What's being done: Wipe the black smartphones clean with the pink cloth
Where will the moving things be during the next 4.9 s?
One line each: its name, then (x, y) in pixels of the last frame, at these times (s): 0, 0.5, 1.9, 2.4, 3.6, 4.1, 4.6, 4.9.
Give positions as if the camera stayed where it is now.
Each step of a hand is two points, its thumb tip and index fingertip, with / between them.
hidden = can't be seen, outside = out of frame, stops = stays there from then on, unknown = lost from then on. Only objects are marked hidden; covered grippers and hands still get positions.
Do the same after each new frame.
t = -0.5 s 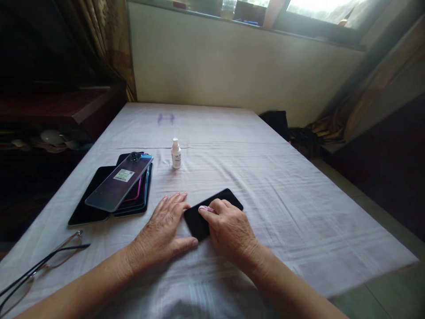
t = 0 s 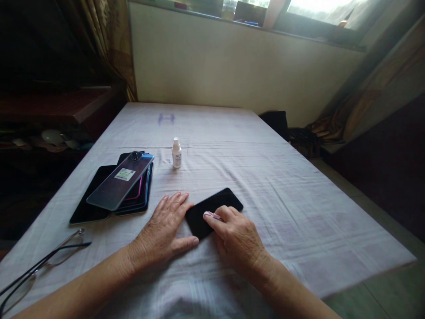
small pink cloth: (212, 214) (214, 226) (213, 220) (206, 220) (198, 218) (196, 216) (221, 196) (228, 189)
left hand: (192, 239)/(194, 206) (194, 240)/(195, 209) (191, 232)/(196, 211) (185, 221)/(186, 217) (185, 219)/(185, 219) (186, 219)/(186, 218) (184, 219)/(193, 212) (184, 219)/(192, 212)
right hand: (214, 224)/(203, 217) (220, 235)/(208, 224) (212, 230)/(203, 224) (207, 226)/(199, 221) (197, 223)/(192, 222) (196, 221)/(191, 222) (224, 202)/(212, 197) (229, 196)/(219, 191)

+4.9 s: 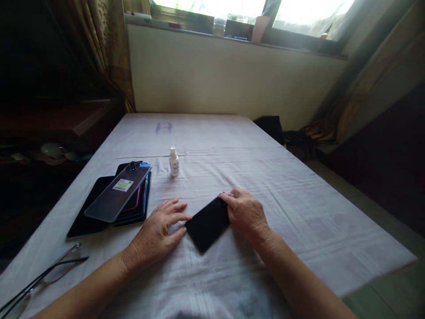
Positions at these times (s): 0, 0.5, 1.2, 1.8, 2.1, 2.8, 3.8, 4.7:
black smartphone: (211, 222) (211, 222) (212, 221) (212, 220) (212, 220) (209, 211) (214, 214) (215, 213)
small pink cloth: (226, 195) (225, 194) (232, 198) (233, 204) (240, 206) (264, 192) (237, 193) (242, 211)
left hand: (182, 227)/(191, 220) (182, 227)/(191, 220) (187, 235)/(191, 221) (194, 247)/(191, 221) (193, 245)/(192, 219) (190, 230)/(190, 202) (206, 232)/(207, 199) (209, 229)/(206, 200)
right hand: (227, 202)/(218, 198) (225, 201)/(216, 198) (236, 205)/(223, 199) (236, 210)/(223, 207) (245, 214)/(232, 209) (261, 186)/(251, 177) (240, 198)/(228, 196) (247, 216)/(236, 220)

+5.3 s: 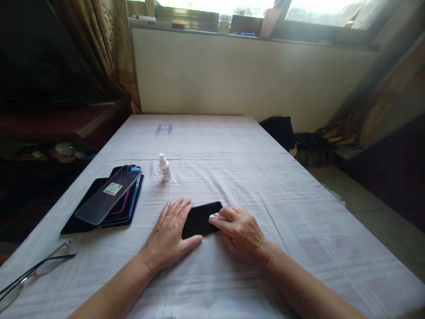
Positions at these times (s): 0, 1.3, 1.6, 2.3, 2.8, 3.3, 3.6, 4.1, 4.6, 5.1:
small pink cloth: (216, 217) (218, 218) (217, 216) (228, 210) (221, 202) (221, 204) (220, 198) stops
left hand: (197, 234)/(195, 206) (180, 238)/(178, 209) (181, 238)/(179, 209) (181, 238)/(179, 209) (181, 239)/(179, 210) (181, 237)/(180, 207) (177, 232)/(185, 209) (176, 231)/(189, 216) stops
right hand: (221, 225)/(209, 222) (219, 225)/(210, 220) (218, 223)/(209, 218) (232, 217)/(220, 209) (223, 206)/(213, 203) (224, 205)/(213, 210) (224, 202)/(212, 202) (224, 204)/(212, 204) stops

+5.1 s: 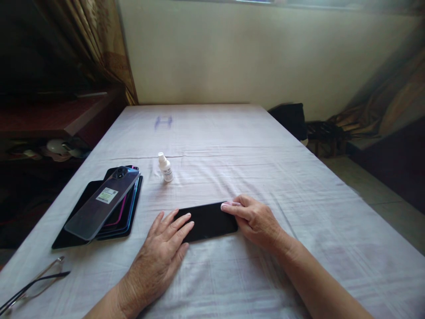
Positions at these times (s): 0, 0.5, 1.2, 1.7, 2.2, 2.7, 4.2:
small pink cloth: (229, 205) (228, 204) (231, 206) (229, 204) (229, 204) (230, 205) (237, 210)
left hand: (182, 241)/(195, 225) (180, 241)/(195, 225) (180, 241)/(195, 224) (181, 241)/(195, 225) (181, 240)/(195, 224) (182, 241)/(195, 224) (181, 240)/(187, 217)
right hand: (235, 211)/(221, 210) (234, 209)/(219, 206) (235, 211)/(221, 213) (234, 209)/(220, 209) (235, 210)/(220, 209) (235, 211)/(221, 209) (240, 214)/(228, 215)

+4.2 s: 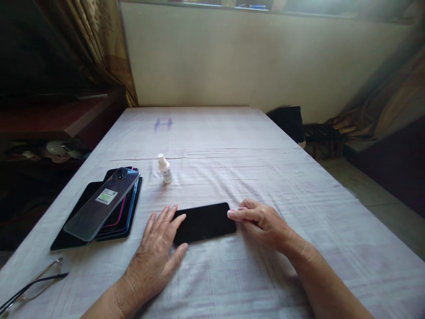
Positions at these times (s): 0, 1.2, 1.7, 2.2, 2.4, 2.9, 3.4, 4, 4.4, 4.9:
small pink cloth: (236, 211) (225, 205) (228, 219) (232, 220) (225, 227) (220, 231) (215, 234) (208, 236) (202, 233) (200, 228)
left hand: (181, 240)/(186, 217) (179, 244)/(182, 216) (181, 249)/(180, 218) (183, 254)/(184, 224) (184, 255)/(184, 225) (187, 256)/(185, 228) (192, 257)/(187, 228) (190, 255)/(187, 230) stops
right hand: (239, 214)/(227, 216) (229, 213)/(215, 211) (235, 224)/(220, 219) (237, 231)/(221, 223) (231, 236)/(216, 227) (225, 241)/(211, 231) (218, 244)/(206, 236) (208, 244)/(200, 238) (204, 242)/(197, 237) (199, 238)/(191, 235)

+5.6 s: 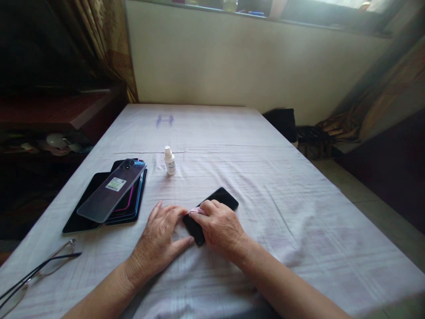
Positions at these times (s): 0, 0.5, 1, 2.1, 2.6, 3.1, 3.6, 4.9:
small pink cloth: (197, 211) (197, 212) (196, 211) (193, 223) (196, 222) (201, 207) (203, 208) (235, 195)
left hand: (187, 234)/(187, 214) (178, 221)/(181, 204) (178, 222)/(180, 203) (178, 222)/(180, 203) (178, 222)/(180, 203) (179, 222)/(181, 203) (179, 222)/(181, 203) (196, 246)/(193, 210)
right hand: (197, 220)/(191, 218) (200, 220)/(192, 218) (198, 220)/(191, 219) (194, 233)/(189, 230) (195, 231)/(190, 229) (202, 214)/(195, 212) (202, 218)/(194, 216) (239, 200)/(226, 194)

